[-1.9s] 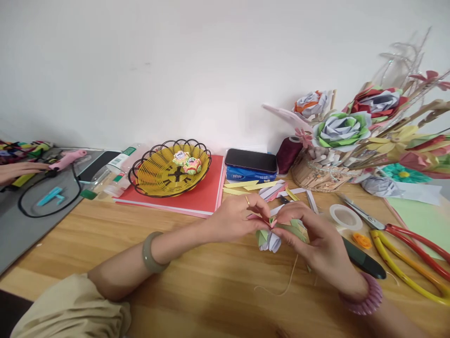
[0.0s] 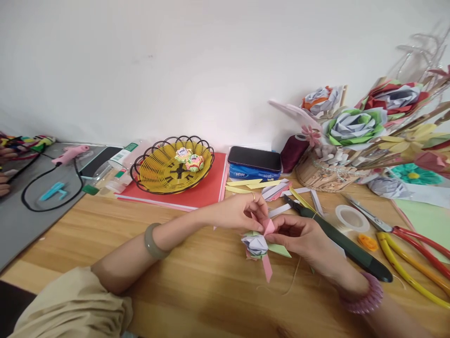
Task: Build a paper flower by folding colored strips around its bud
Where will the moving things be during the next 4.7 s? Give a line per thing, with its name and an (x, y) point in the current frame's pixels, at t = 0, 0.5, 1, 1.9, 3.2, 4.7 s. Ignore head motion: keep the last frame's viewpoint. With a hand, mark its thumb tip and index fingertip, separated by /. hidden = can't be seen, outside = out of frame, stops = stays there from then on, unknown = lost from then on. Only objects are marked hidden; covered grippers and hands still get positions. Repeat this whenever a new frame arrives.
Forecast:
multicolored folded paper flower: (259, 244) (258, 251) (260, 247) (269, 246) (264, 238) (275, 210)
left hand: (265, 233)/(265, 219) (264, 243)/(264, 237) (268, 240)/(266, 233) (277, 237)/(269, 233) (273, 227)/(262, 226) (262, 210)/(269, 212)
right hand: (262, 235)/(266, 236) (264, 246)/(260, 244) (264, 241)/(264, 240) (270, 236)/(269, 237) (262, 225)/(263, 229) (279, 212)/(281, 228)

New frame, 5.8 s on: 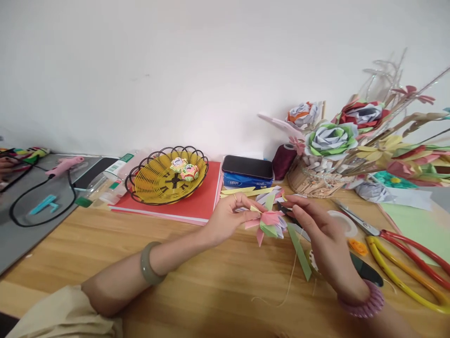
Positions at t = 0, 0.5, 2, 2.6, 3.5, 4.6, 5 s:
multicolored folded paper flower: (271, 221) (270, 230) (271, 225) (269, 227) (267, 241) (264, 243) (264, 246)
left hand: (262, 214)/(253, 211) (270, 224)/(272, 212) (265, 231)/(269, 231) (263, 231)/(270, 227) (264, 227)/(270, 223) (267, 231)/(261, 225) (269, 236)/(259, 227)
right hand: (293, 207)/(284, 199) (272, 225)/(268, 216) (278, 232)/(272, 230) (279, 234)/(271, 230) (270, 232)/(275, 235) (268, 230)/(267, 231) (268, 231)/(268, 233)

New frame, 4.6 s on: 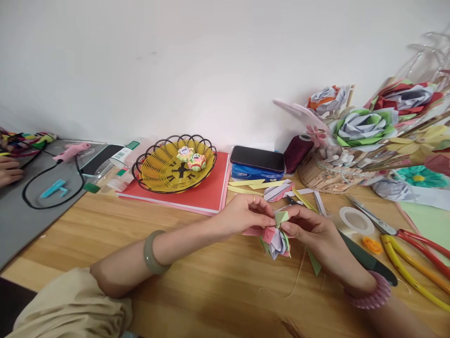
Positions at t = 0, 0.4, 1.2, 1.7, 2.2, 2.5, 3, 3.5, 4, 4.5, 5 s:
multicolored folded paper flower: (276, 237) (276, 240) (275, 244) (274, 245) (275, 248) (275, 250) (273, 244) (270, 240) (269, 239) (274, 234) (276, 210)
left hand: (279, 225)/(273, 218) (283, 230)/(271, 221) (277, 231)/(272, 223) (276, 231)/(271, 225) (278, 234)/(275, 227) (280, 237)/(273, 228) (275, 231)/(273, 222) (271, 227)/(269, 220) (268, 227)/(263, 220) (277, 209)/(278, 212) (275, 210)/(276, 210)
right hand: (281, 224)/(279, 225) (281, 225)/(280, 227) (275, 229)/(275, 230) (276, 230)/(274, 230) (277, 232)/(278, 231) (277, 235)/(279, 236) (274, 230)/(275, 229) (270, 225)/(271, 224) (269, 226)/(273, 227) (287, 224)/(282, 223) (282, 217)/(279, 224)

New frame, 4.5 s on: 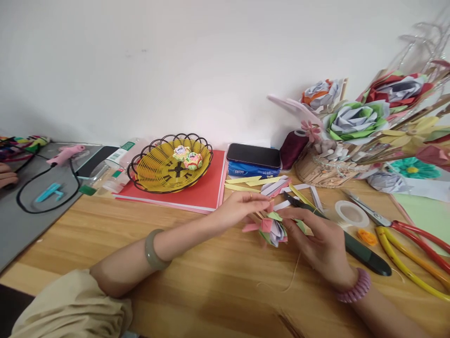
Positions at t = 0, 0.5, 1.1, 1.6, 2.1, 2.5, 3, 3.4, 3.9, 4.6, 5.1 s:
multicolored folded paper flower: (271, 229) (272, 206) (274, 205) (272, 200) (272, 220) (278, 224) (281, 221) (283, 216) (286, 216) (291, 216) (290, 218)
left hand: (273, 204)/(274, 208) (271, 205)/(272, 205) (271, 206)/(264, 203) (267, 194)/(257, 195) (272, 207)/(261, 205) (280, 218)/(279, 207) (295, 250)/(282, 209) (278, 229)/(285, 226) (279, 233)/(279, 235) (267, 229)/(270, 233) (264, 231)/(267, 234)
right hand: (283, 219)/(279, 219) (278, 212)/(275, 220) (280, 211)/(282, 224) (309, 204)/(305, 219) (286, 205)/(275, 202) (287, 218)/(278, 209) (296, 215)/(291, 213) (296, 234)/(286, 233) (295, 232)/(287, 232) (318, 240)/(319, 246) (313, 255)/(312, 255)

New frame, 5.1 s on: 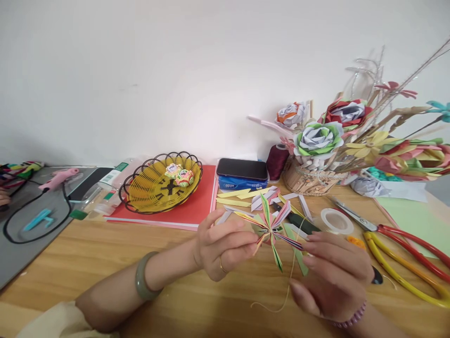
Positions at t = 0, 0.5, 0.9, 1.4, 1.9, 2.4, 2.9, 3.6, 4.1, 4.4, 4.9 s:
multicolored folded paper flower: (271, 231) (258, 230) (256, 238) (256, 236) (262, 234) (261, 232) (256, 252) (260, 256) (259, 254) (255, 248) (257, 253)
left hand: (247, 246)/(251, 249) (255, 210)/(258, 217) (260, 223)/(258, 219) (260, 227)/(265, 224) (260, 235)/(265, 232) (261, 237)/(262, 236) (268, 243)/(259, 232) (266, 239)/(258, 233) (264, 240)/(258, 231) (258, 236)/(255, 229) (259, 238)/(259, 234)
right hand: (293, 268)/(293, 268) (263, 225)/(260, 221) (259, 229)/(254, 225) (269, 236)/(260, 222) (276, 239)/(264, 231) (275, 240)/(265, 236) (265, 239)/(263, 244) (261, 240)/(263, 239) (259, 237)/(263, 239) (255, 233)/(259, 235) (256, 236)/(259, 239)

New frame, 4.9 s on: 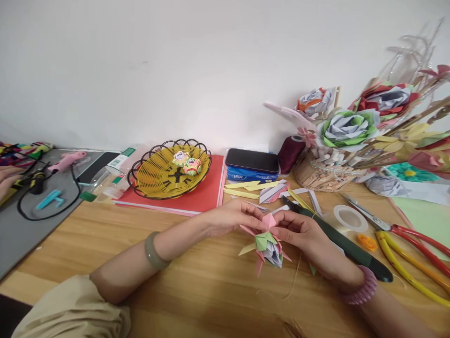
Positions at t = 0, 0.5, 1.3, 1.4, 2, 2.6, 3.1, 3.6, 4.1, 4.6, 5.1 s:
multicolored folded paper flower: (268, 245) (268, 246) (264, 241) (264, 241) (262, 240) (267, 231) (271, 213) stops
left hand: (271, 230)/(270, 226) (275, 233)/(269, 226) (267, 229)/(265, 221) (266, 229)/(265, 221) (270, 224)/(261, 223) (259, 203)/(266, 198) (272, 210)/(268, 207) (270, 219)/(276, 222) (269, 212)/(266, 209) (266, 206)/(263, 204) (265, 206)/(262, 204)
right hand: (268, 228)/(269, 231) (268, 230)/(268, 230) (264, 227)/(268, 229) (264, 227)/(267, 229) (263, 226)/(264, 229) (281, 225)/(276, 224) (293, 216)/(295, 214) (275, 219)/(277, 219) (276, 216)/(280, 224) (275, 219)/(282, 225) (276, 219)/(284, 226)

